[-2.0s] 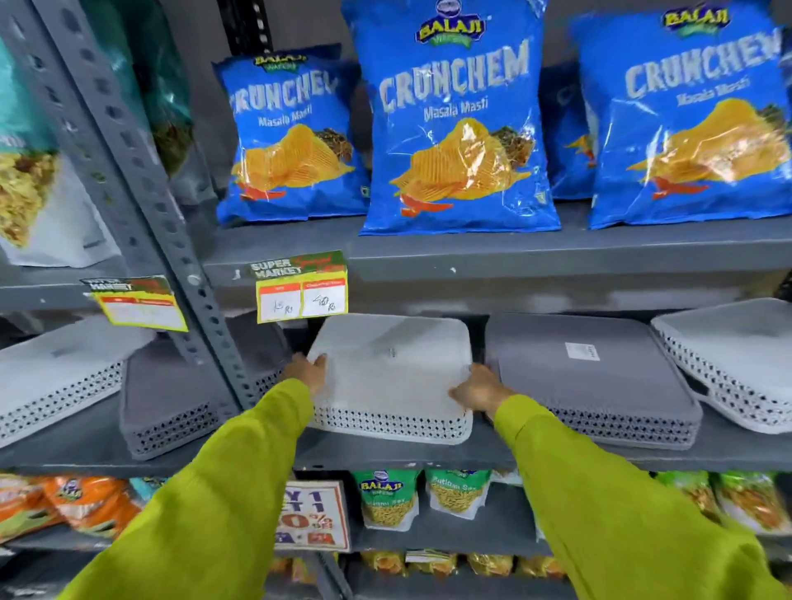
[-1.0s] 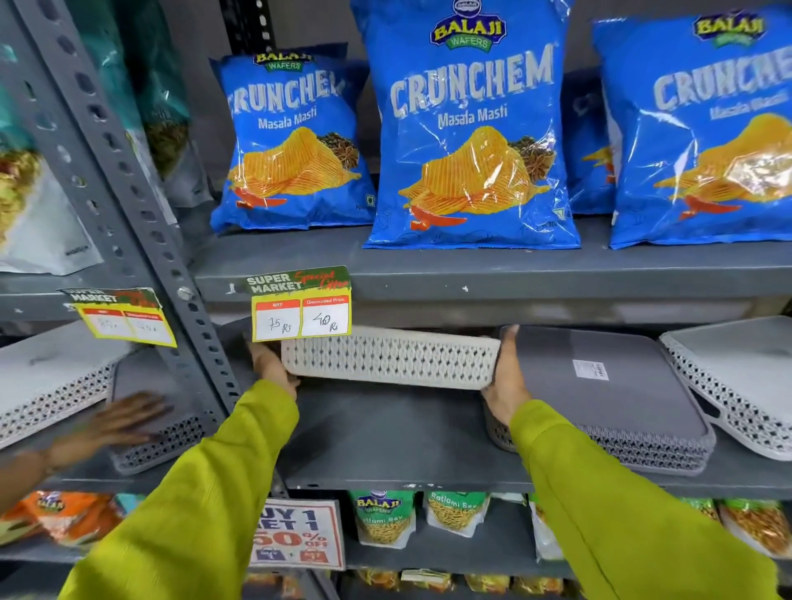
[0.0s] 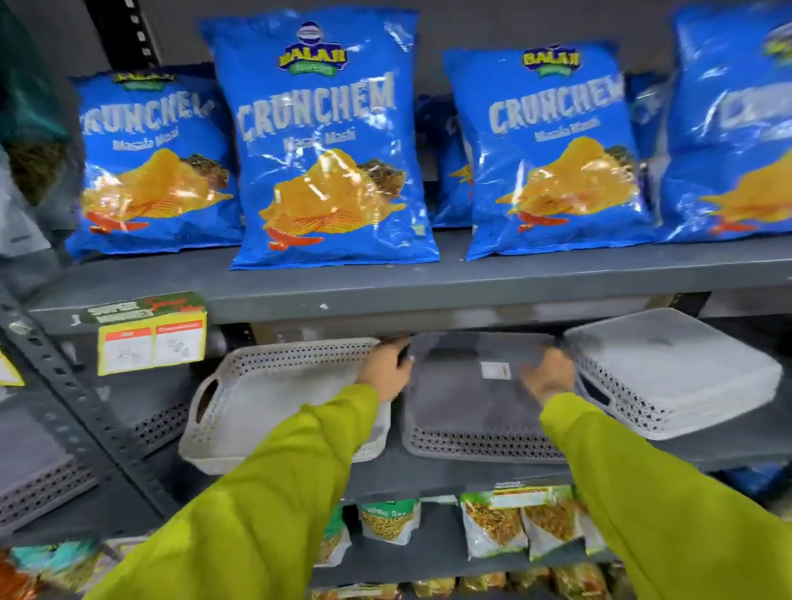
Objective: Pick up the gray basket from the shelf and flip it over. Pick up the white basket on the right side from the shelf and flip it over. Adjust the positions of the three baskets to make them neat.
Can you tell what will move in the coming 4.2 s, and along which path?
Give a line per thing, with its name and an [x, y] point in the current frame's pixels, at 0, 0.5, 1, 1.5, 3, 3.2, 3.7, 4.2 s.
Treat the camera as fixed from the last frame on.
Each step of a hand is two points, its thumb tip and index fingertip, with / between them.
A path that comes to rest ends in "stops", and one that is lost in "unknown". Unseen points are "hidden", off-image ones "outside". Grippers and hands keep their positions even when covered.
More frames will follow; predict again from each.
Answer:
gray perforated plastic basket: [485, 393] [495, 375] [491, 382] [500, 393] [508, 389] [508, 389] [516, 388] [494, 386]
white perforated plastic basket: [671, 370] [671, 370] [671, 370] [671, 370] [634, 378] [637, 389] [663, 389] [662, 382]
left hand: [409, 359]/[410, 344] [433, 323]/[411, 350] [431, 375]/[410, 385] [437, 377]/[423, 368] [619, 342]/[588, 358] [610, 378]/[592, 374] [602, 452]/[554, 420] [557, 435]/[550, 428]
right hand: [525, 365]/[532, 359] [549, 368]/[549, 363] [572, 381]/[562, 366] [584, 362]/[597, 378] [789, 327]/[766, 351] [749, 353]/[735, 369] [628, 388]/[620, 375] [614, 404]/[594, 377]

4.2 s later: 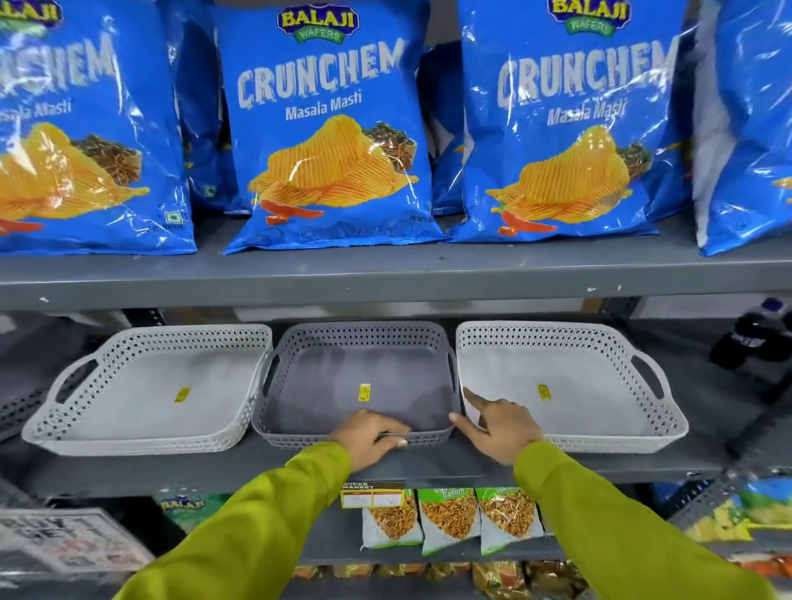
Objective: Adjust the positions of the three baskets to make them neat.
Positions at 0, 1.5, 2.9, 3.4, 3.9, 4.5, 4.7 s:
white perforated plastic basket: [158, 388] [167, 391] [171, 380] [161, 393] [153, 402] [149, 407] [147, 408]
gray perforated plastic basket: [358, 384] [361, 385] [360, 367] [358, 385] [355, 393] [357, 400] [357, 401]
white perforated plastic basket: [566, 386] [546, 387] [528, 365] [537, 385] [542, 395] stops
left hand: [403, 440]/[406, 430] [256, 409]/[248, 402] [263, 387]/[256, 384] [255, 408]/[245, 409] [250, 415]/[243, 409] [250, 434]/[239, 424] [249, 435]/[238, 423]
right hand: [454, 412]/[466, 380] [448, 407]/[464, 402] [446, 383]/[459, 381] [449, 406]/[464, 405] [452, 417]/[468, 413] [453, 424]/[469, 416] [452, 424]/[469, 417]

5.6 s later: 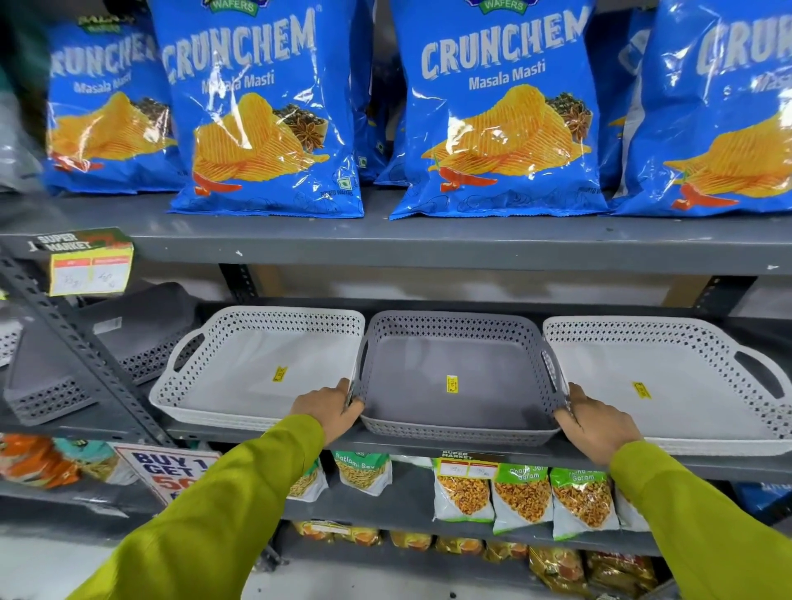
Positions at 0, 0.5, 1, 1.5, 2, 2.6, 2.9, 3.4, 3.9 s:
white perforated plastic basket: [671, 385] [640, 384] [645, 383] [669, 384] stops
right hand: [556, 407]/[570, 399] [556, 406]/[568, 383] [556, 405]/[568, 382] [563, 398]/[575, 373] [571, 393]/[572, 372] [571, 388]/[564, 385] [570, 387]/[563, 383] [570, 395]/[567, 393] [570, 399]/[568, 402]

